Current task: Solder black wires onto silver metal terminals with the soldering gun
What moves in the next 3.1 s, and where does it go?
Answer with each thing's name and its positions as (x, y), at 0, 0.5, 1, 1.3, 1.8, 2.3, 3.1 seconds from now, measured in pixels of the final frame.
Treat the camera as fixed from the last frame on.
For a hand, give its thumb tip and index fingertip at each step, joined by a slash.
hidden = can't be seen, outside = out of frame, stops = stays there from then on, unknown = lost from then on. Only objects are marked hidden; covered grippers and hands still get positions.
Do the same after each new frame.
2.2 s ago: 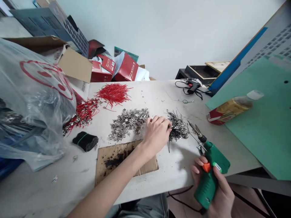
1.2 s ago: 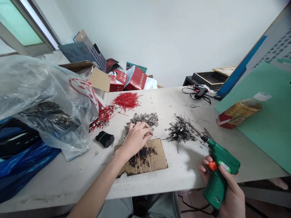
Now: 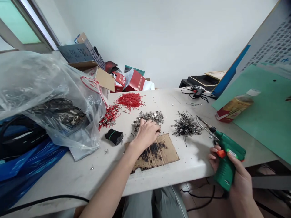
left hand: (159, 132)/(159, 132) (162, 130)/(160, 132) (168, 146)/(168, 149) (166, 147)/(168, 147) (164, 152)/(166, 153) (166, 149)/(166, 146) (170, 151)/(167, 152)

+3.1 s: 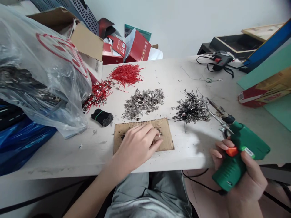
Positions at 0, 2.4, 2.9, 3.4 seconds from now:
green soldering gun: (241, 150) hidden hidden (222, 155)
left hand: (160, 141)/(157, 140) (105, 120)/(106, 121) (96, 121)/(98, 120) (143, 149)/(131, 143)

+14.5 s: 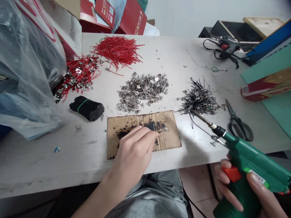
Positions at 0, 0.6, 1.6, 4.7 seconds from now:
green soldering gun: (252, 173) (237, 145) (237, 144) outside
right hand: (243, 170)/(230, 157) (241, 144)/(225, 132) (242, 143)/(226, 133) unknown

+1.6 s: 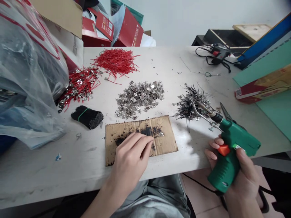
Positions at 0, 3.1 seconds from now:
green soldering gun: (233, 147) outside
right hand: (237, 146)/(222, 136) outside

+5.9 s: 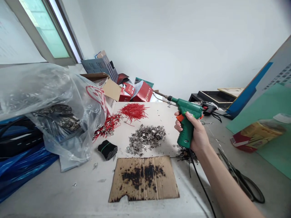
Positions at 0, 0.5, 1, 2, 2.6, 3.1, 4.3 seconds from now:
green soldering gun: (188, 117) (189, 115) (190, 114) (192, 113) stops
silver metal terminal: hidden hidden hidden (160, 169) (165, 170) stops
right hand: (187, 111)/(181, 111) (188, 111)/(182, 110) (189, 110)/(184, 110) (192, 109)/(186, 109) (192, 109)/(187, 110) stops

